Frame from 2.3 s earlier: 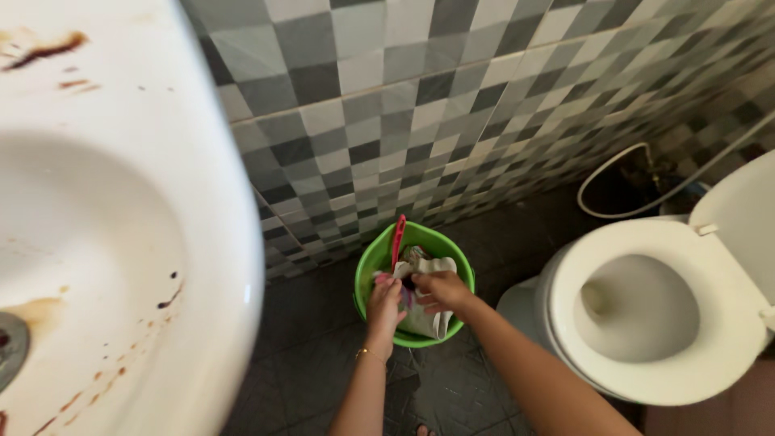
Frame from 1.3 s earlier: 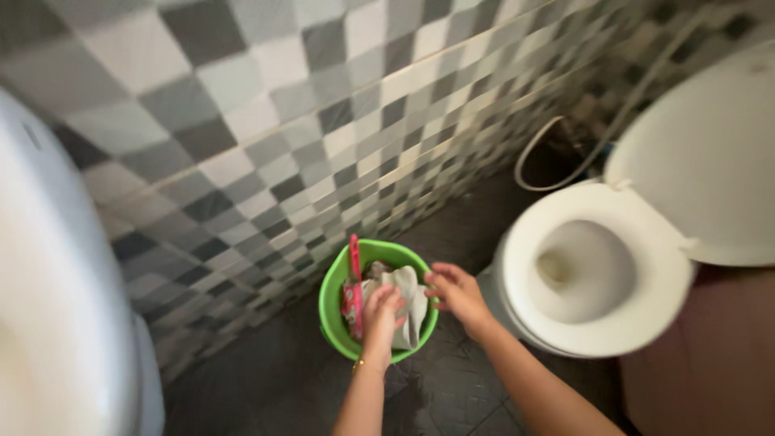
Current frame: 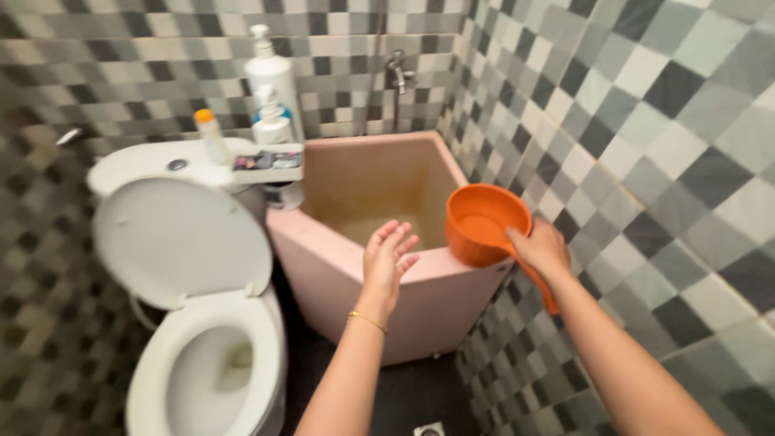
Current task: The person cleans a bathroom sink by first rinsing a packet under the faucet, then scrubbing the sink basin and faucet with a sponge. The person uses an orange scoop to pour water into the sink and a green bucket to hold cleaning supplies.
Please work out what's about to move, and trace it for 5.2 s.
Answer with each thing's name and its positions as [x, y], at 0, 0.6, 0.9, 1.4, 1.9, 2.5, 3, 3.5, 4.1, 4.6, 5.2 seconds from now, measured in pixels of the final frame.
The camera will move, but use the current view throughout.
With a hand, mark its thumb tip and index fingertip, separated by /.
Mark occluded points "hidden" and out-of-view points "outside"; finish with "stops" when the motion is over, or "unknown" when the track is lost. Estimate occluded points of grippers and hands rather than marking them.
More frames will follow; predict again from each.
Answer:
orange plastic scoop: [488, 226] [486, 231] [486, 234] [392, 270] outside hidden hidden hidden hidden hidden hidden
left hand: [398, 230]/[396, 224] [419, 219]/[418, 216] [406, 214]/[405, 210] [299, 250]/[299, 244] outside unknown
right hand: [510, 231]/[526, 228] [503, 251]/[509, 263] [504, 255]/[513, 268] [430, 288]/[443, 299] [260, 435]/outside unknown

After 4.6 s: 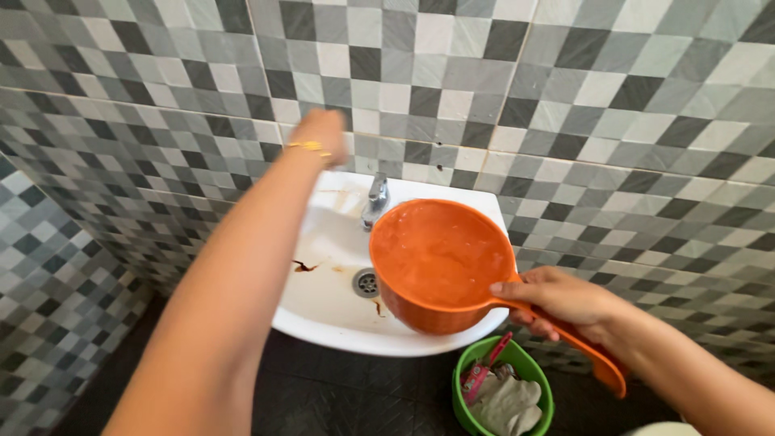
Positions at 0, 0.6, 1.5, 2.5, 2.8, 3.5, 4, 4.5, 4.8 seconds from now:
orange plastic scoop: [442, 265] [374, 266] [349, 266] [377, 273] [421, 276] [513, 287] [535, 290] [486, 288] [433, 279]
left hand: [333, 158]/[332, 146] [389, 279]/[392, 257] [344, 275]/[345, 257] [368, 295]/[367, 284] [413, 145]/[419, 103] [520, 304]/[516, 292] [415, 214]/[401, 208] [440, 299]/[441, 280] [258, 239]/[253, 226]
right hand: [496, 287]/[506, 307] [420, 288]/[427, 307] [393, 289]/[401, 308] [419, 304]/[430, 323] [472, 313]/[483, 335] [564, 325]/[573, 349] [595, 331]/[603, 359] [535, 322]/[552, 349] [486, 316]/[506, 344]

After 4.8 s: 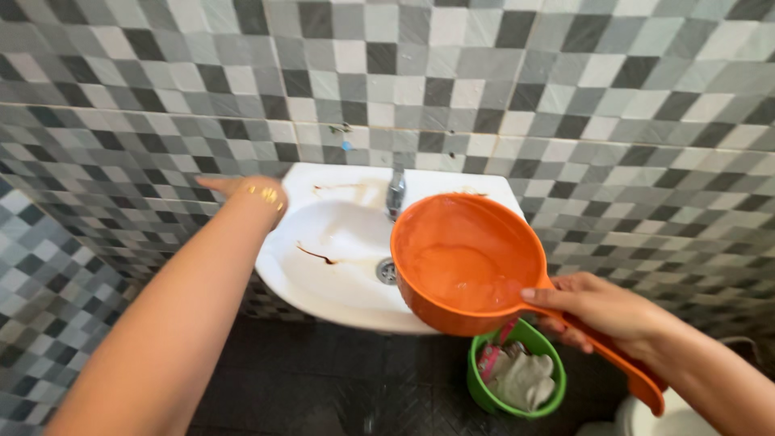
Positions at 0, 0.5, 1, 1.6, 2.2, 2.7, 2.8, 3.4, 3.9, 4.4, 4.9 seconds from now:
orange plastic scoop: [467, 263] [400, 261] [446, 264] [674, 354] outside outside outside outside outside outside outside
left hand: [287, 239]/[281, 227] [401, 254]/[396, 246] [428, 160]/[414, 146] [608, 274]/[592, 284] outside outside outside outside outside outside outside
right hand: [522, 292]/[542, 316] [460, 288]/[478, 307] [501, 302]/[514, 330] [734, 432]/outside outside outside outside outside outside outside outside

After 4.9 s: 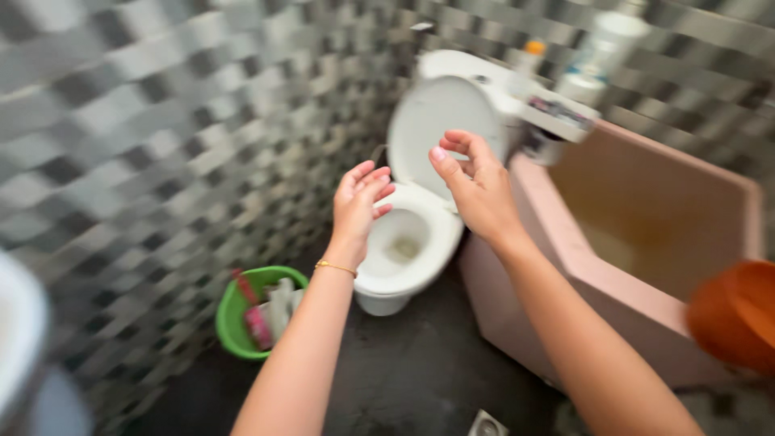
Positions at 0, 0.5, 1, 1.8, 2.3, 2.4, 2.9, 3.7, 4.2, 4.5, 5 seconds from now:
red and silver refill pouch: hidden hidden hidden [289, 309] [282, 297] [286, 291] [233, 227] outside outside outside outside
off-white cloth: [282, 308] [282, 308] [282, 308] [308, 333] [295, 336] stops
left hand: [381, 176]/[372, 162] [203, 265]/[202, 254] [247, 306]/[252, 302] [270, 325]/[267, 323] [269, 304]/[259, 296] [272, 291]/[258, 276] [222, 219]/[221, 222] outside outside outside outside
right hand: [436, 156]/[449, 136] [262, 231]/[282, 206] [286, 276]/[290, 259] [306, 309]/[299, 311] [289, 289]/[289, 289] [292, 283]/[293, 283] [239, 201]/[224, 172] [70, 132]/[57, 114] outside outside outside

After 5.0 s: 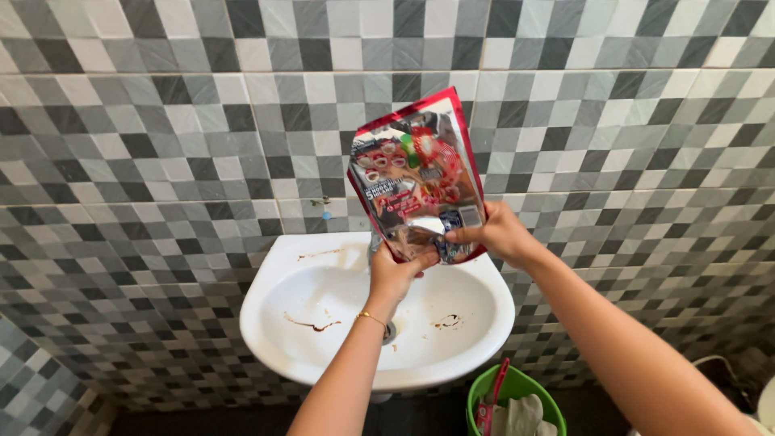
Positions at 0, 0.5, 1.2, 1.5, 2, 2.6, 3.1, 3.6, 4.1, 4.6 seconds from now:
red and silver refill pouch: [418, 179] [397, 212] [374, 242] [363, 236] [353, 233] [337, 220] [343, 216] [348, 220] [344, 220] [335, 215]
left hand: [436, 257]/[425, 242] [294, 269]/[296, 268] [257, 276]/[266, 281] [263, 270]/[273, 273] [258, 254]/[275, 256] [248, 241]/[263, 243] [250, 235]/[268, 239] stops
right hand: [451, 239]/[447, 222] [441, 238]/[441, 230] [422, 250]/[425, 239] [412, 244]/[409, 235] [398, 241]/[395, 232] [376, 226]/[376, 216] [376, 224]/[377, 213] [378, 227]/[380, 214] [376, 226]/[377, 213] [368, 222]/[371, 211]

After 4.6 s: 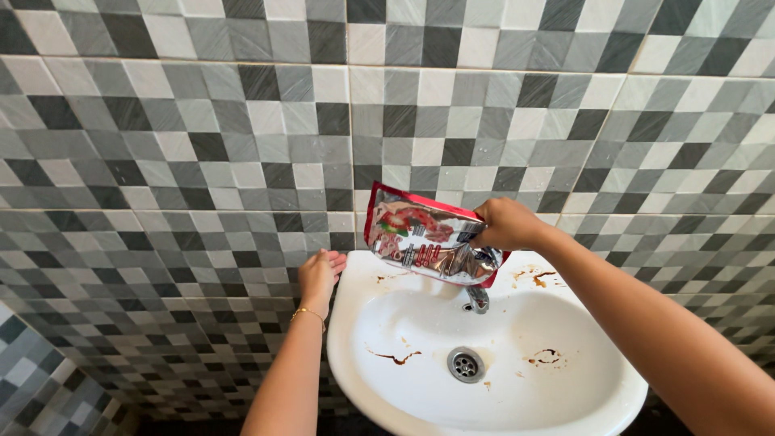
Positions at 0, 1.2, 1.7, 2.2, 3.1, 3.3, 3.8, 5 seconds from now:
red and silver refill pouch: [432, 236] [431, 247] [421, 237] [429, 242] [586, 223] [609, 243] [586, 287] outside
left hand: [323, 250]/[339, 254] [308, 255]/[323, 258] [302, 257]/[319, 260] [310, 256]/[326, 260] [391, 242]/[405, 249] [411, 242]/[425, 251] [382, 235]/[396, 243] [694, 339]/[693, 337]
right hand: [477, 248]/[477, 233] [472, 249]/[474, 233] [462, 246]/[460, 229] [474, 245]/[472, 230] [642, 241]/[637, 231] [669, 264]/[670, 250] [651, 341]/[646, 326] outside

